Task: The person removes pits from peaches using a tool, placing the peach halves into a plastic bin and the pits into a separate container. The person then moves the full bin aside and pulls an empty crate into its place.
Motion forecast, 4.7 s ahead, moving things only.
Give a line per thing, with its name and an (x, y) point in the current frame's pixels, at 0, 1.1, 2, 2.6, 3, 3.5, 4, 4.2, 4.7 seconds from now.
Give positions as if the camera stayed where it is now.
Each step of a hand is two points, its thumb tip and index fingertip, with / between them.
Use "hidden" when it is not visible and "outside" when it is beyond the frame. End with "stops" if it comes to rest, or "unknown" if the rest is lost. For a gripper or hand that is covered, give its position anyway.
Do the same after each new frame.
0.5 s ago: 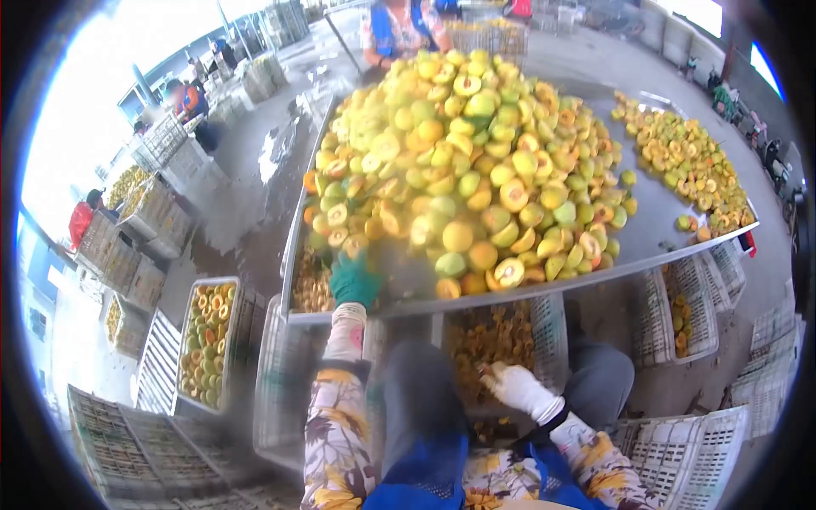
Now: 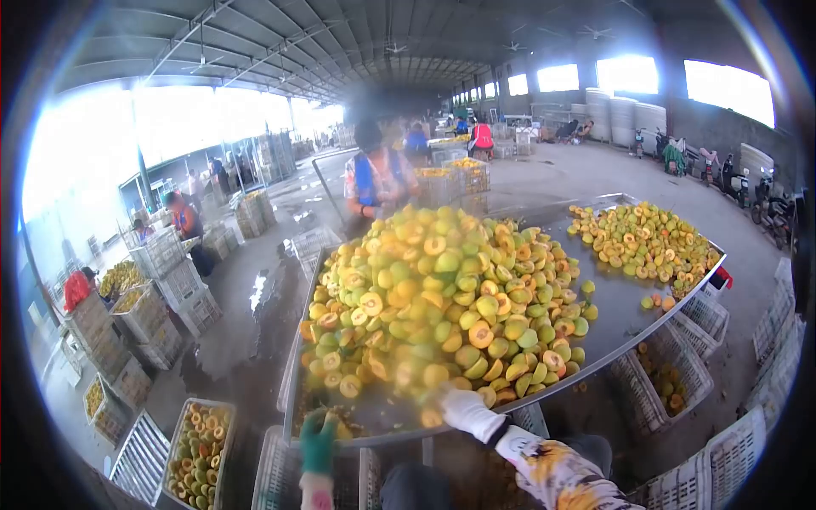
metal pitting tool: hidden (477, 471) (520, 482) (509, 489) (487, 482) (477, 482) (502, 479) (487, 482) (481, 461)
yellow-green peach half: (335, 425) (448, 461) (487, 463) (483, 473) (473, 465) (475, 473) hidden hidden hidden
orange-yellow peach half: (431, 416) (431, 416) (431, 416) (431, 416) (431, 416) (431, 416) (431, 416) (431, 416) (421, 441)
left hand: (335, 422)/(327, 414) (428, 451)/(454, 445) (495, 462)/(495, 453) (494, 463)/(492, 457) (475, 457)/(479, 455) (475, 458)/(482, 460) (355, 467)/(344, 456) (424, 422)/(410, 412) (400, 426)/(421, 423)
right hand: (444, 408)/(439, 400) (485, 482)/(494, 478) (517, 496)/(525, 489) (504, 498)/(503, 498) (482, 486)/(487, 499) (479, 485)/(481, 502) (502, 485)/(506, 482) (488, 487)/(499, 485) (481, 475)/(488, 475)

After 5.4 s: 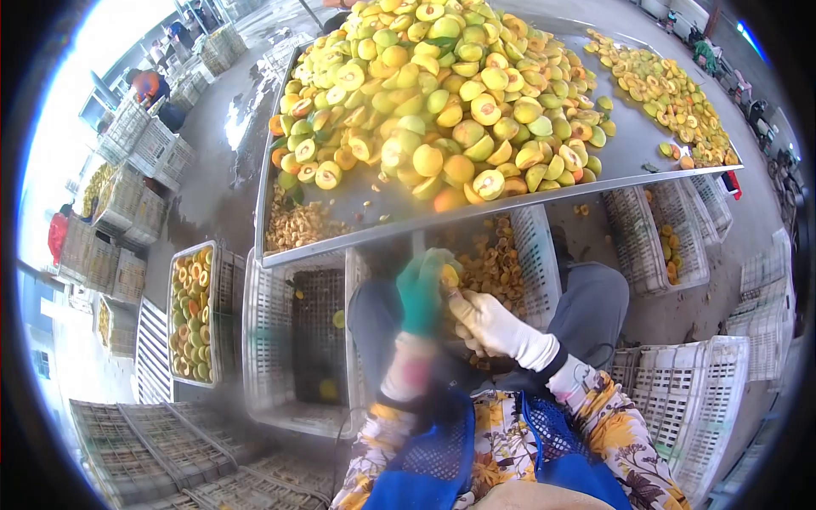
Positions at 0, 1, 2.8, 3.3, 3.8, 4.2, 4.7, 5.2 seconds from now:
metal pitting tool: (450, 292) (461, 297) (462, 292) (491, 314) (441, 271) (432, 272) (433, 268) (442, 280)
orange-yellow peach half: (447, 277) hidden (306, 370) stops
yellow peach half: hidden (396, 154) (464, 267) (377, 301) (299, 330) stops
yellow-green peach half: hidden hidden (346, 186) (339, 180) (392, 237) (417, 247) (420, 249) (433, 261)
left hand: (441, 260)/(447, 256) (401, 163)/(385, 159) (454, 250)/(462, 251) (351, 203)/(338, 193) (364, 225)/(386, 219) (406, 247)/(411, 236) (407, 245)/(415, 240) (428, 254)/(433, 253)
right hand: (449, 305)/(454, 320) (468, 303)/(473, 300) (470, 287)/(467, 316) (488, 312)/(500, 306) (453, 288)/(457, 281) (432, 283)/(445, 281) (434, 280)/(443, 277) (439, 286)/(439, 294)

